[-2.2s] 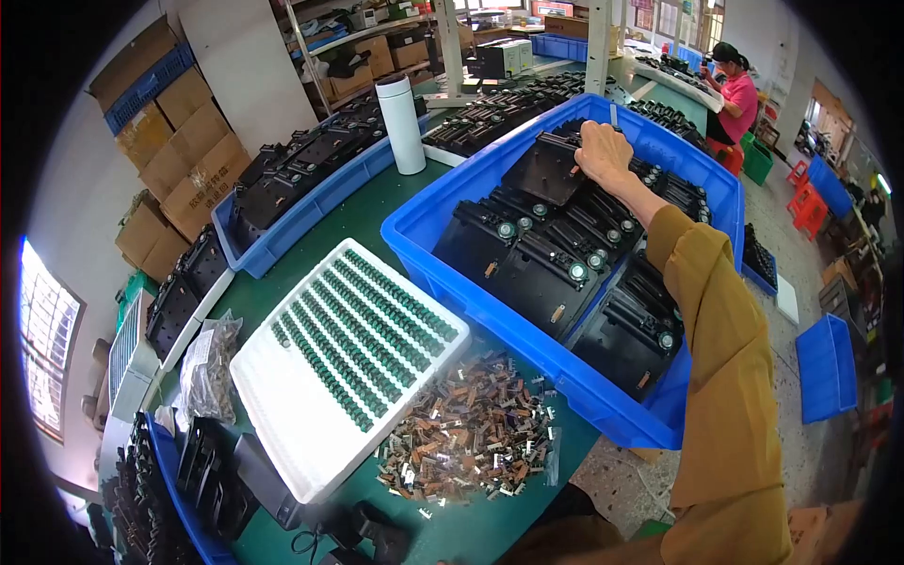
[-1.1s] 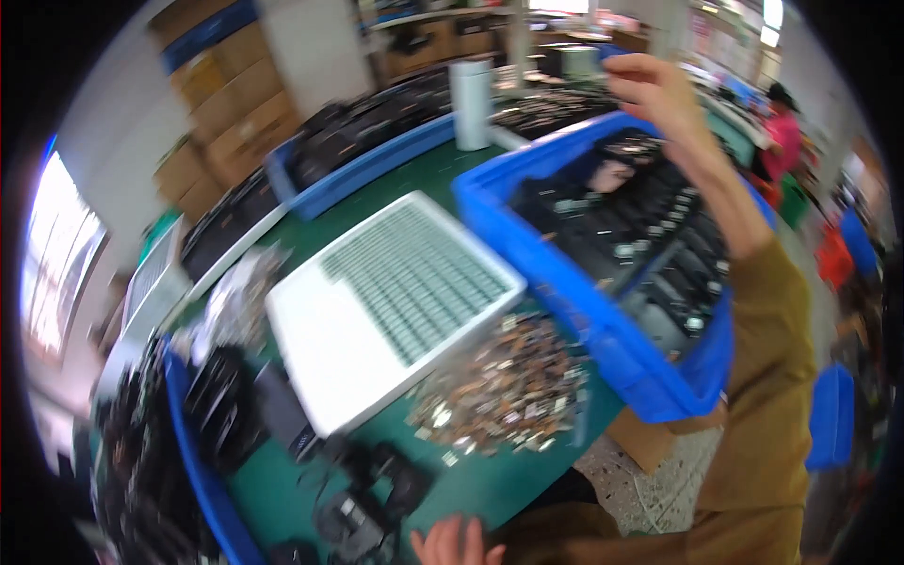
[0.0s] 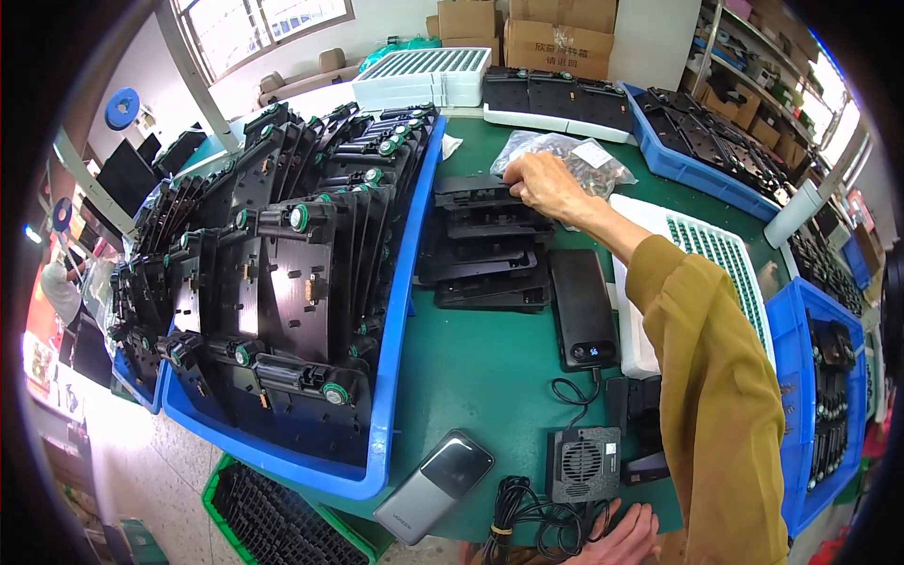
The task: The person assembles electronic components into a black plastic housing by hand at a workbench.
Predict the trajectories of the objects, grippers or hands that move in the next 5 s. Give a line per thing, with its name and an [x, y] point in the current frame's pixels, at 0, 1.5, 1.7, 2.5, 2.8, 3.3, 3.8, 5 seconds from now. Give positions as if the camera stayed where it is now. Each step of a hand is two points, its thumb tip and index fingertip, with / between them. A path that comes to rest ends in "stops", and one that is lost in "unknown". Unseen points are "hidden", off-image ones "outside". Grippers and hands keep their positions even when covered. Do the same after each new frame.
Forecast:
black plastic housing plate: [477, 192] [681, 529] [687, 534] [704, 550] [707, 549] [687, 532] [674, 520] [676, 519]
left hand: [652, 544]/[649, 519] [631, 549]/[634, 525] [635, 551]/[639, 522] [641, 554]/[636, 517] [637, 554]/[643, 523] [622, 559]/[641, 525] outside/[634, 524] [626, 564]/[628, 525]
right hand: [518, 191]/[511, 183] [703, 538]/[691, 530] [687, 536]/[676, 529] [705, 528]/[700, 514] [698, 498]/[687, 488] [673, 470]/[672, 451] [711, 448]/[707, 440] [710, 468]/[720, 458]

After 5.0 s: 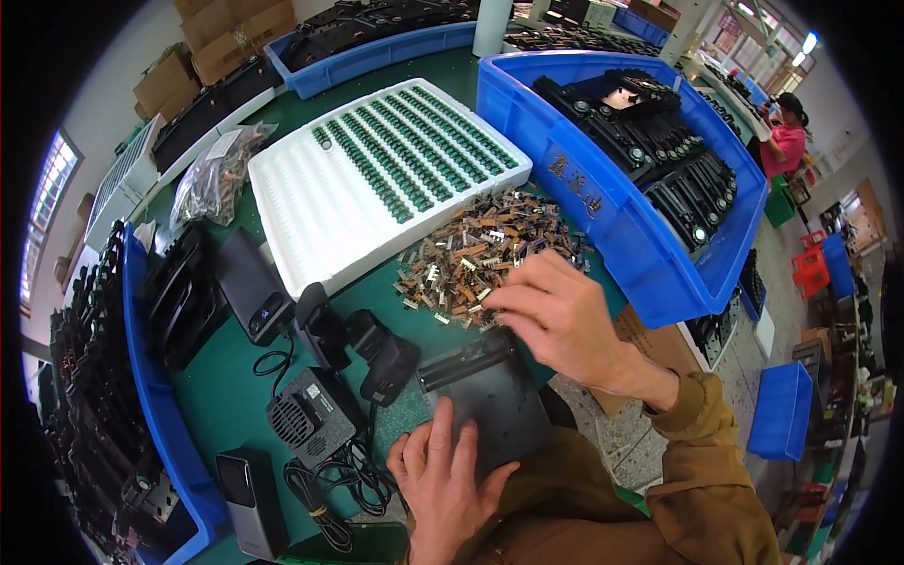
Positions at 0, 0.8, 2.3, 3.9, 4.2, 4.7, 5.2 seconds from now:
left hand: [512, 465]/[467, 430] [501, 468]/[460, 431] [506, 464]/[462, 429] [523, 459]/[485, 429] [527, 459]/[492, 430] [520, 469]/[488, 428] [520, 459]/[482, 428]
right hand: [505, 316]/[498, 301] [562, 326]/[574, 276] [525, 344]/[551, 255] [362, 159]/[356, 152] [351, 133]/[342, 133] [344, 138]/[338, 139] [328, 103]/[321, 93]

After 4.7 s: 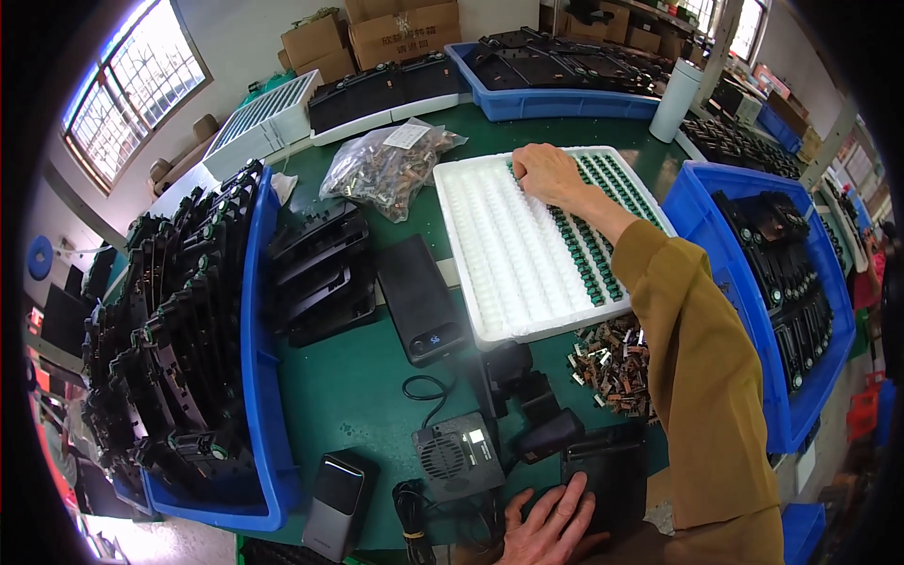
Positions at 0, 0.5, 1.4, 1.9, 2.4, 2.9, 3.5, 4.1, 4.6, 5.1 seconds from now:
left hand: [594, 538]/[590, 499] [599, 529]/[585, 497] [591, 525]/[575, 493] stops
right hand: [529, 180]/[523, 178] [536, 145]/[529, 131] [630, 432]/[626, 414] [626, 429]/[622, 415] [626, 433]/[627, 416] [624, 431]/[627, 421] [627, 435]/[624, 422] [626, 435]/[626, 418] [629, 431]/[622, 417] [622, 440]/[625, 421]

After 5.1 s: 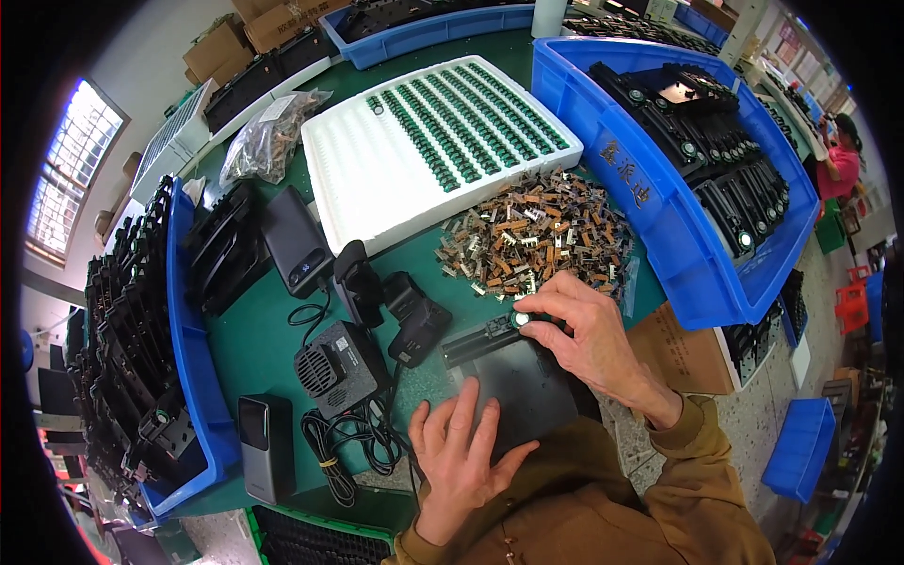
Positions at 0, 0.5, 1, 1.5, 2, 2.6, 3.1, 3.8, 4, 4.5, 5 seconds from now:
right hand: [528, 332]/[524, 309] [533, 325]/[527, 305] [412, 133]/[408, 124] [443, 216]/[440, 202] [496, 295]/[485, 285] [549, 357]/[540, 346] [552, 372]/[541, 356] [558, 369]/[541, 354] [566, 364]/[548, 354] [566, 364]/[555, 355] [564, 362]/[551, 346]

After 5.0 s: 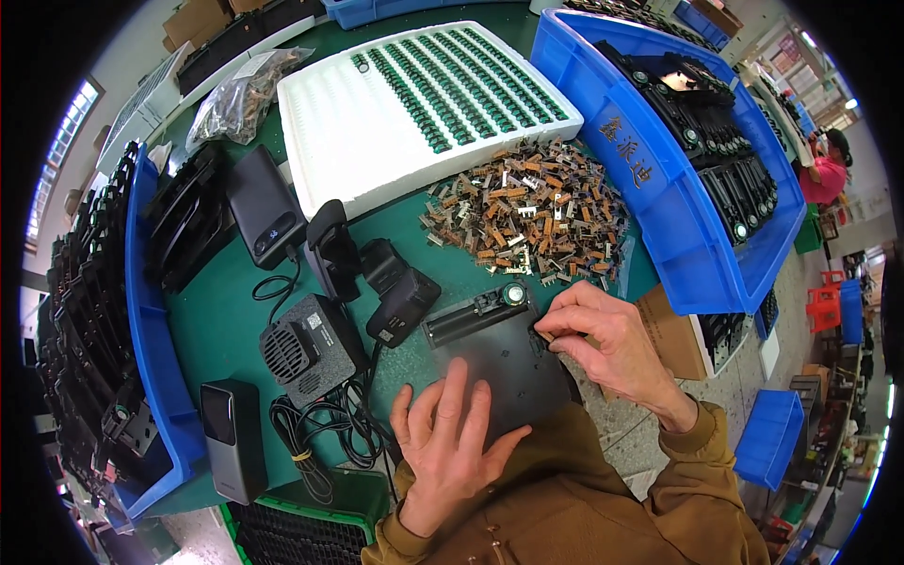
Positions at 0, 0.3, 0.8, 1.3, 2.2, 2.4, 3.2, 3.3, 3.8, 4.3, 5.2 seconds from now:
black plastic housing plate: [499, 360] [500, 359] [500, 359] [500, 358] [499, 358] [499, 357] [500, 357] [501, 357] [499, 357] [500, 362] [704, 248]
small round green component: [514, 294] [514, 294] [514, 294] [514, 294] [514, 294] [514, 294] [514, 294] [514, 294] [514, 294] [516, 294] [740, 151]
small brown and metal slide switch: [544, 336] [548, 339] [542, 341] [541, 342] [539, 342] [538, 342] [539, 340] [539, 340] [537, 340] [539, 342] [748, 225]
left hand: [516, 429]/[477, 389] [518, 428]/[479, 388] [522, 426]/[481, 387] [524, 427]/[480, 390] [522, 430]/[481, 392] [522, 429]/[480, 391] [524, 430]/[480, 391] [524, 430]/[480, 391] [523, 430]/[479, 392] [525, 431]/[480, 394] [500, 438]/[459, 388]

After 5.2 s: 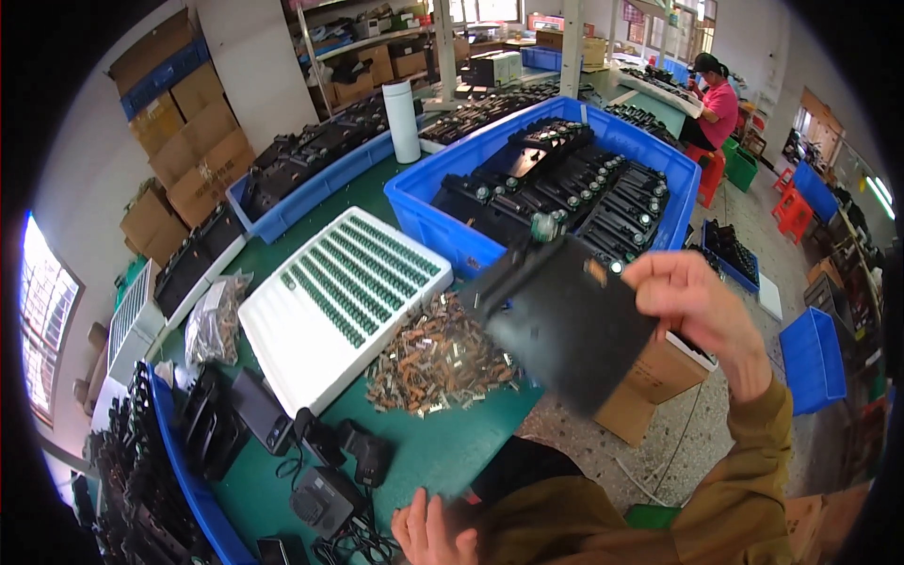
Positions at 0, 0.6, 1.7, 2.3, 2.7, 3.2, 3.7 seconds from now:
black plastic housing plate: [561, 321] [531, 150] [516, 160] stops
small brown and metal slide switch: [596, 271] [546, 149] hidden hidden hidden hidden hidden
right hand: [637, 296]/[618, 287] [557, 161]/[558, 158] [526, 177]/[528, 178] stops

